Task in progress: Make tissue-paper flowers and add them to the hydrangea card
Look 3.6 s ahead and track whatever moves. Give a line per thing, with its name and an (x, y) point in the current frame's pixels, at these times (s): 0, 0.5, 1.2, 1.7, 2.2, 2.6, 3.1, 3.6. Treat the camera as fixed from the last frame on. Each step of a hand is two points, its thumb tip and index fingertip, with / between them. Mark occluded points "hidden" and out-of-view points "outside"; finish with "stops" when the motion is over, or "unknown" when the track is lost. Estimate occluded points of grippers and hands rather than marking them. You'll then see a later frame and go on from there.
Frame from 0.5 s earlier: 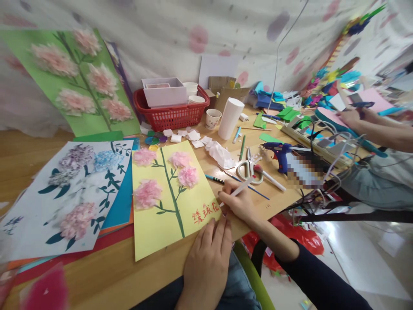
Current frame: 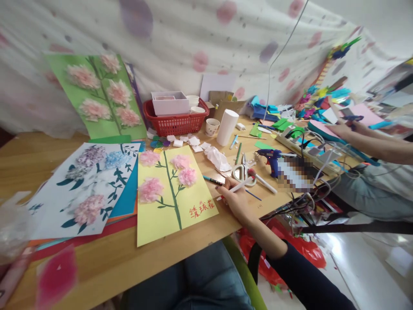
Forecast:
white marker with red ends: (237, 186) (236, 185) (244, 190) (248, 188) (251, 188) (253, 188) (245, 203) (228, 211)
right hand: (218, 188)/(228, 194) (212, 184)/(218, 192) (223, 190)/(233, 196) (233, 190)/(241, 195) (231, 182)/(240, 194) (233, 179)/(243, 193) (243, 186)/(235, 202) (226, 189)/(221, 215)

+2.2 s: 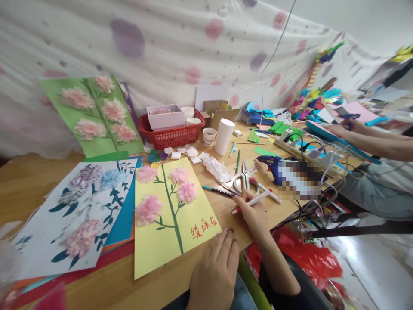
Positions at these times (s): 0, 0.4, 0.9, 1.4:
white marker with red ends: (254, 201) (256, 201) (249, 220) (231, 229)
left hand: (230, 256)/(238, 242) (231, 257)/(238, 242) (211, 247)/(207, 225) (210, 247)/(200, 221)
right hand: (233, 195)/(244, 207) (235, 192)/(246, 207) (245, 201)/(238, 219) (227, 205)/(225, 234)

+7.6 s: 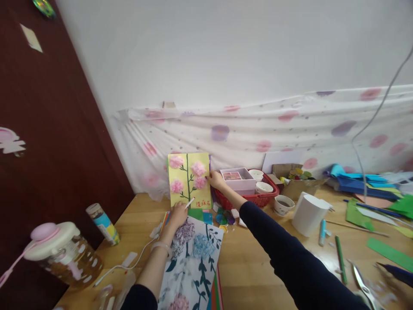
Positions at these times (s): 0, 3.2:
yellow card with pink tissue flowers: (190, 181) (195, 196)
right hand: (203, 175)/(203, 171) outside

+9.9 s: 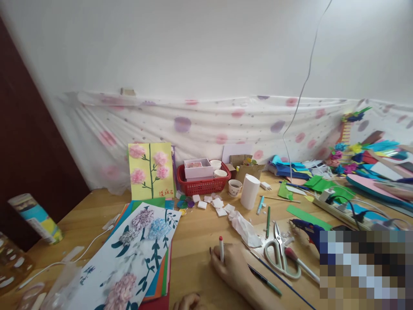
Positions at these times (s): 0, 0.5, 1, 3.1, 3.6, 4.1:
white marker with red ends: (221, 251) (223, 258) (244, 280) (255, 219) stops
right hand: (212, 251)/(222, 266) (205, 252)/(217, 274) (243, 278)/(238, 277) (269, 257)/(260, 246) (284, 292)/(267, 271) (268, 280)/(258, 274)

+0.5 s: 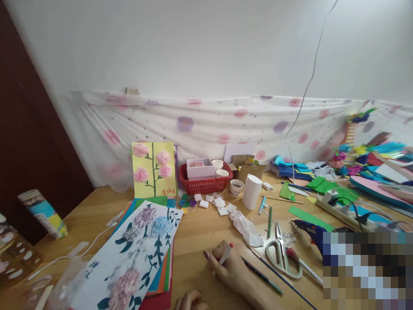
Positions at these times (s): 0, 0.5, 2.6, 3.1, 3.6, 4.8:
white marker with red ends: (224, 257) (245, 279) (259, 221) stops
white hydrangea picture sheet: (136, 251) (136, 251) (136, 251) (136, 251) (136, 251) (133, 234)
stack of colored paper sheets: (164, 272) (164, 272) (164, 272) (164, 272) (164, 272) (145, 273)
right hand: (206, 250)/(219, 271) (245, 276)/(239, 276) (270, 256)/(261, 245) (285, 291)/(269, 270) (269, 279)/(259, 273) (166, 292)/(165, 279)

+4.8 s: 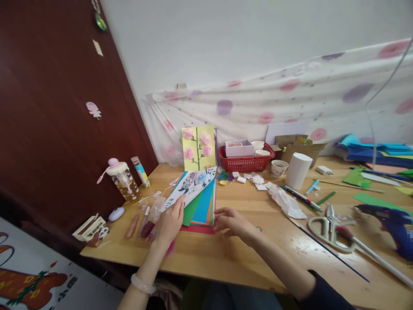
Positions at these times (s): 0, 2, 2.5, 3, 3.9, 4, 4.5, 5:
white hydrangea picture sheet: (190, 187) (199, 195) (196, 193) (194, 193) (202, 192) stops
stack of colored paper sheets: (200, 209) (211, 214) (208, 214) (206, 212) (209, 211) (208, 211) stops
left hand: (180, 206)/(186, 197) (200, 221)/(207, 208) (196, 219)/(204, 211) (205, 222)/(205, 210) (201, 211)/(202, 210) (200, 209)/(197, 211) (193, 204)/(195, 190) (194, 208)/(201, 202)
right hand: (214, 220)/(213, 215) (254, 201)/(255, 192) unknown

